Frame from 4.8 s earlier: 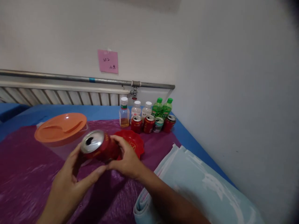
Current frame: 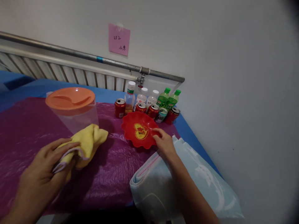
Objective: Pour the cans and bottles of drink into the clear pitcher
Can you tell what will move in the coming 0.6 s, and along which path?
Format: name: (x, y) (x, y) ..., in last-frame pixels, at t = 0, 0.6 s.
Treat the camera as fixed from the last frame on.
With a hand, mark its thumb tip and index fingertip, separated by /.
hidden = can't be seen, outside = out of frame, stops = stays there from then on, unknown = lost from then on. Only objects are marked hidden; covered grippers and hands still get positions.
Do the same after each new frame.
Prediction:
yellow cloth: (84, 145) (126, 132)
red scalloped plate: (141, 130) (162, 136)
left hand: (69, 158)/(77, 144) (130, 128)/(130, 117)
right hand: (155, 135)/(151, 130) (174, 143)/(172, 137)

